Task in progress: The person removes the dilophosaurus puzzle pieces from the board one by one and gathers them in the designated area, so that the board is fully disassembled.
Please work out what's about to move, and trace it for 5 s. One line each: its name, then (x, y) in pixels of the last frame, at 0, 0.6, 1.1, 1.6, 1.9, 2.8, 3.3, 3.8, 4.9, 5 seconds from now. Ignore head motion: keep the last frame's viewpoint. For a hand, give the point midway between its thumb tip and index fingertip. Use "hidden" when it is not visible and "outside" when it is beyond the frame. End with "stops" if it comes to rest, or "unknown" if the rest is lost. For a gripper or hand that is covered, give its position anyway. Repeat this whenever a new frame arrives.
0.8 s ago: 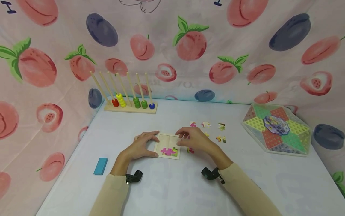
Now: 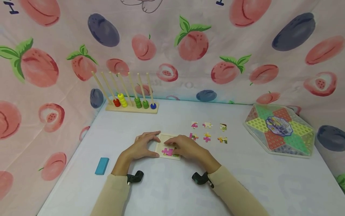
mostly pink puzzle piece: (168, 152) (166, 152) (166, 152) (166, 152) (166, 151) (166, 151) (168, 147) (181, 137) (208, 144) (207, 147)
right hand: (169, 148) (167, 150) (167, 151) (167, 151) (167, 151) (167, 150) (169, 145) (181, 137) (210, 145) (210, 147)

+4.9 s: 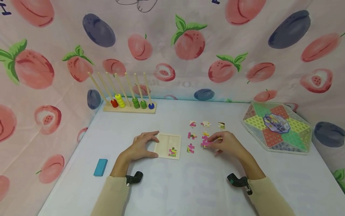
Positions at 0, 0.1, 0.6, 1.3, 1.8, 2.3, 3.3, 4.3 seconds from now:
right hand: (208, 144) (208, 146) (207, 148) (207, 148) (208, 149) (208, 149) (179, 137) (173, 152)

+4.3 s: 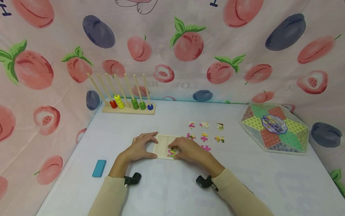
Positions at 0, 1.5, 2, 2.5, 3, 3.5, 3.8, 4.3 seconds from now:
green, yellow and pink puzzle piece: (172, 153) (172, 152) (190, 137) (218, 139) (223, 150) (223, 150) (223, 150) hidden
right hand: (172, 153) (171, 153) (188, 138) (217, 139) (222, 151) stops

